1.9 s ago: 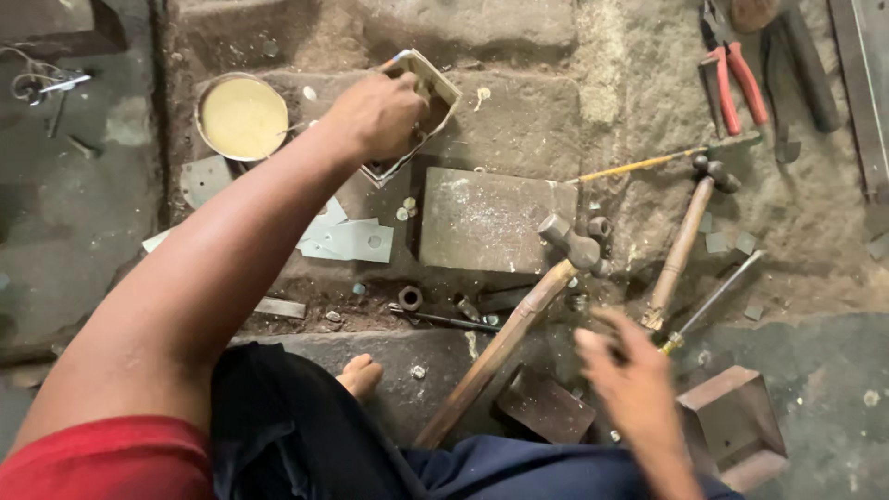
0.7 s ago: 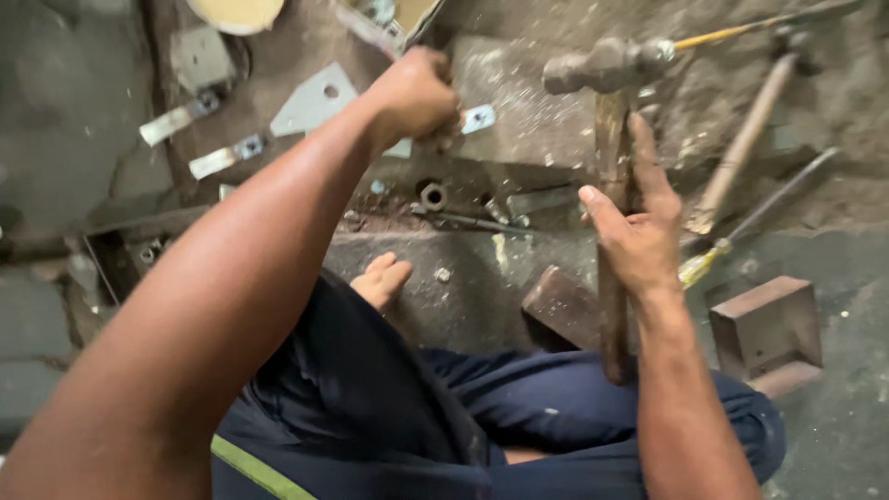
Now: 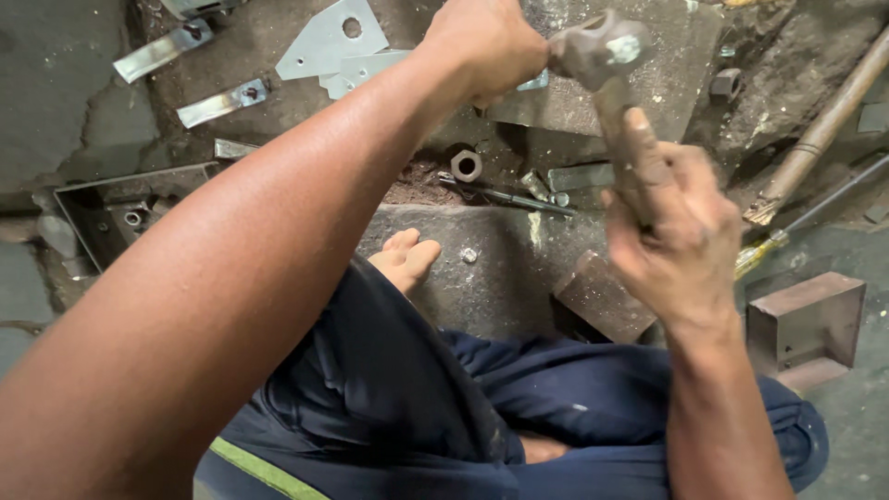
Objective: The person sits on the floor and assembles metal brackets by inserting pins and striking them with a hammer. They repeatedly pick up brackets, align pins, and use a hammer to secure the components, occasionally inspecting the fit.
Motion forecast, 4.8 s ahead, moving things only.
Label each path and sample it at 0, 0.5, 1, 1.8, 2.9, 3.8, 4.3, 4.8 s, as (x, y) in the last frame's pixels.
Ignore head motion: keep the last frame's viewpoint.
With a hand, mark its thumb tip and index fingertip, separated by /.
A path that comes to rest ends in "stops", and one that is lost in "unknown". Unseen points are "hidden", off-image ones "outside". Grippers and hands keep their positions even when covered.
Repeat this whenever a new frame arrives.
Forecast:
large ball-peen hammer with wooden handle: (635, 156) (637, 151) (636, 169) (647, 211) (631, 173) (648, 139) (654, 155) (585, 189)
small shiny bracket with square hole: (532, 79) (525, 85) (526, 84) (507, 75) (507, 65) (510, 68) (531, 42) (554, 201)
left hand: (524, 52)/(509, 77) (516, 58)/(505, 65) (503, 59)/(501, 40) (500, 82)/(487, 45) (487, 102)/(487, 42) (503, 96)/(499, 45) (500, 42)/(520, 45) (548, 200)/(549, 179)
right hand: (613, 188)/(641, 122) (609, 197)/(634, 131) (605, 194)/(629, 143) (624, 167)/(660, 99) (603, 206)/(631, 133) (625, 161)/(650, 92) (621, 162)/(678, 103) (584, 222)/(604, 148)

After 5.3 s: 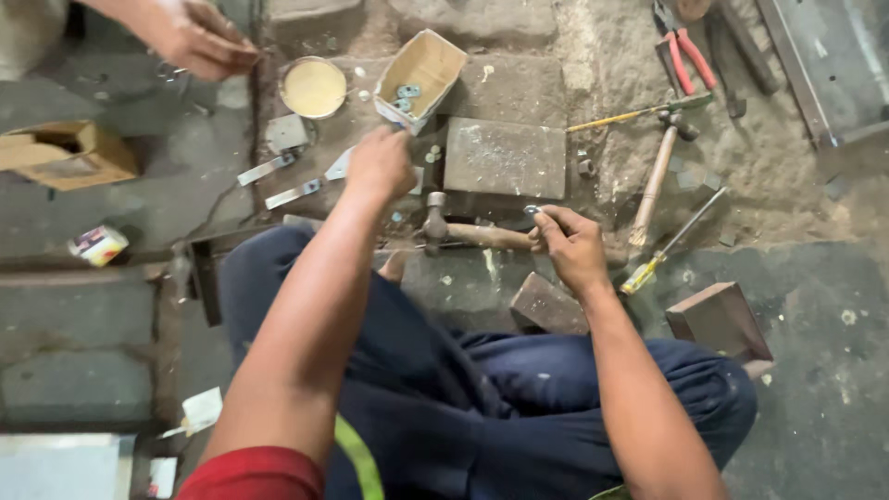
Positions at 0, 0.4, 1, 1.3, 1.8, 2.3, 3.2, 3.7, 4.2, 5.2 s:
small shiny bracket with square hole: (533, 211) (530, 196) (498, 234) (515, 195) (556, 211) (558, 222) (536, 181) (536, 182) (540, 209) (538, 207)
tapered grey metal plate with two holes: (403, 181) (404, 183) (486, 223) (498, 175) (552, 169) (556, 200) (531, 157) (531, 154) (522, 176) (520, 146)
left hand: (402, 160)/(408, 142) (386, 197)/(388, 174) (476, 237)/(498, 223) (492, 198)/(520, 181) (527, 204)/(537, 182) (530, 207)/(519, 204) (514, 201)/(519, 162) (514, 199)/(514, 147) (504, 212)/(523, 175) (515, 178)/(517, 169)
right hand: (538, 216)/(533, 211) (535, 199)/(530, 190) (498, 230)/(503, 210) (525, 208)/(525, 191) (555, 224)/(577, 212) (548, 248)/(578, 230) (540, 201)/(552, 173) (553, 204)/(561, 167) (553, 202)/(549, 182) (543, 211)/(544, 200)

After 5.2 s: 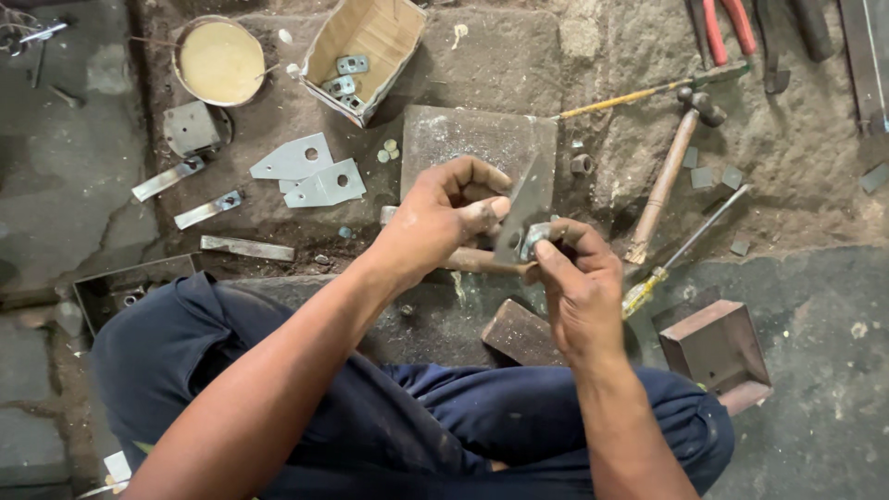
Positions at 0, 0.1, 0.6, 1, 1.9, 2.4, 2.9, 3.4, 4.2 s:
tapered grey metal plate with two holes: (520, 208) (538, 207) (546, 205) (547, 200) (546, 196) (547, 196) (543, 196) (542, 193) (549, 212)
left hand: (506, 205)/(509, 187) (512, 223)/(521, 197) (512, 238)/(523, 219) (508, 244)/(518, 218) (522, 232)/(530, 209) stops
right hand: (543, 246)/(544, 229) (541, 242)/(543, 224) (537, 241)/(549, 230) (539, 249)/(554, 224) (538, 252)/(556, 221) (542, 248)/(552, 221) (536, 251)/(550, 221) (539, 250)/(552, 224) (566, 229)/(563, 208)

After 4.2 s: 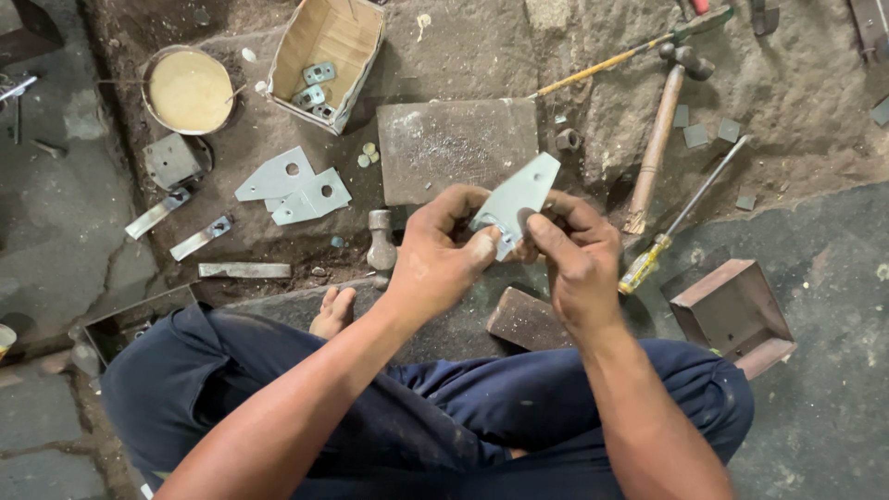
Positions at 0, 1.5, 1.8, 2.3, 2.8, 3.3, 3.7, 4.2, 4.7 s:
small shiny bracket with square hole: (493, 233) (490, 224) (488, 222) (451, 162) (385, 99) (346, 103) (318, 98) (333, 82) (345, 88)
tapered grey metal plate with two holes: (517, 203) (519, 206) (518, 200) (492, 108) (391, 69) (342, 80) (313, 82) (331, 24) (334, 27)
thin metal pin: (235, 94) (235, 94) (235, 94) (235, 94) (235, 94) (200, 32) (214, 32) (202, 31) (506, 187)
left hand: (496, 231)/(498, 205) (503, 229)/(508, 210) (502, 227)/(505, 212) (465, 179)/(458, 124) (392, 133)/(390, 74) (358, 144)/(346, 85) (326, 140)/(318, 70) (337, 95)/(330, 32) (329, 86)/(344, 46)
right hand: (536, 217)/(531, 196) (529, 221)/(525, 212) (527, 216)/(523, 208) (414, 172)/(416, 157) (287, 62)/(282, 49) (253, 17)/(244, 7) (256, 15)/(259, 9) (239, 9)/(254, 4) (543, 166)/(547, 160)

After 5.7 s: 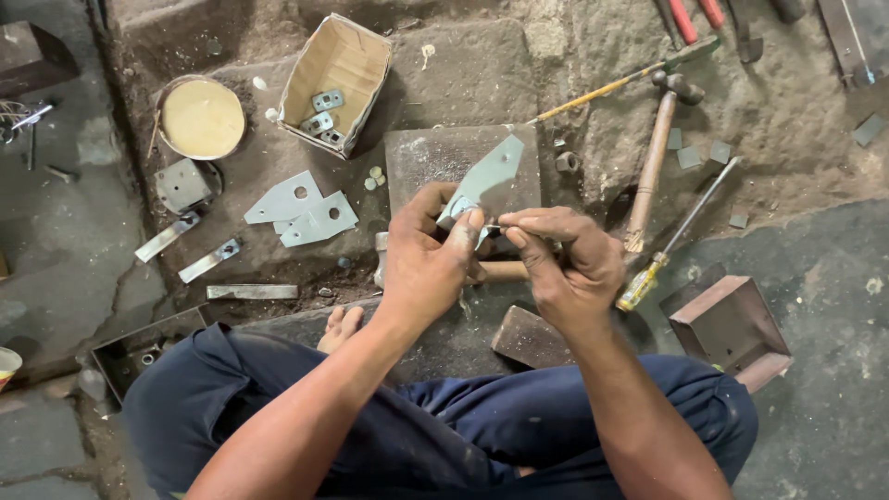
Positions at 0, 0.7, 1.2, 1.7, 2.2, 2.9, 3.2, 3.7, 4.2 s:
thin metal pin: (497, 226) (492, 223) (516, 209) (487, 214) (479, 207) (469, 208) (466, 211) (464, 208) (474, 208)
right hand: (514, 229)/(531, 225) (504, 230)/(519, 233) (547, 217)/(564, 218) (517, 223)/(533, 221) (516, 211)/(534, 215) (506, 210)/(522, 213) (503, 208)/(524, 212) (502, 208)/(523, 210) (505, 212)/(522, 218)

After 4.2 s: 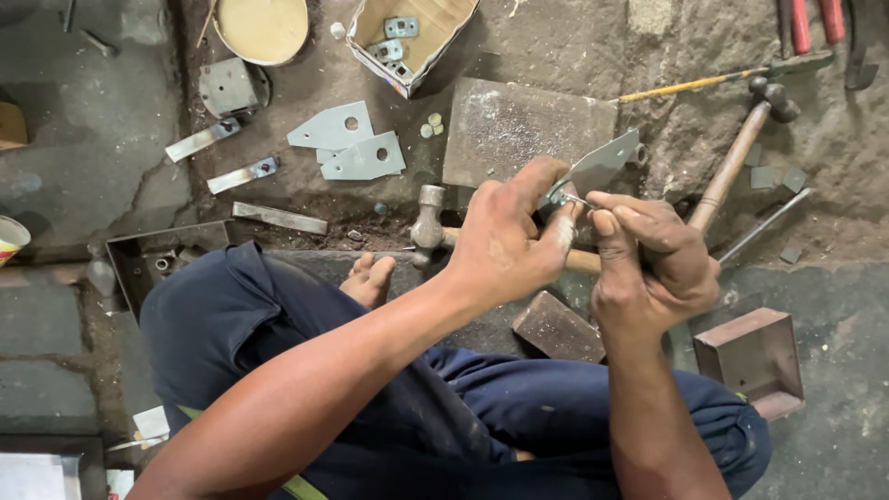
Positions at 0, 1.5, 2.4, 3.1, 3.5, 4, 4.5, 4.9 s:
small shiny bracket with square hole: (563, 197) hidden hidden (562, 205) (553, 171) (528, 157) (503, 143) (503, 143)
tapered grey metal plate with two holes: (594, 168) (517, 35) (555, 182) (582, 141) (590, 125) (583, 126) (603, 228) (652, 182)
left hand: (567, 211)/(565, 178) (503, 131)/(492, 62) (526, 239)/(558, 173) (539, 165)/(559, 140) (532, 159)/(562, 109) (531, 145)/(557, 101) (565, 230)/(564, 217) (486, 260)/(472, 242)
right hand: (600, 212)/(621, 223) (588, 140)/(562, 115) (607, 170)/(524, 158) (684, 190)/(580, 166) (554, 182)/(558, 153) (567, 163)/(570, 131) (653, 241)/(639, 235) (689, 223)/(682, 214)

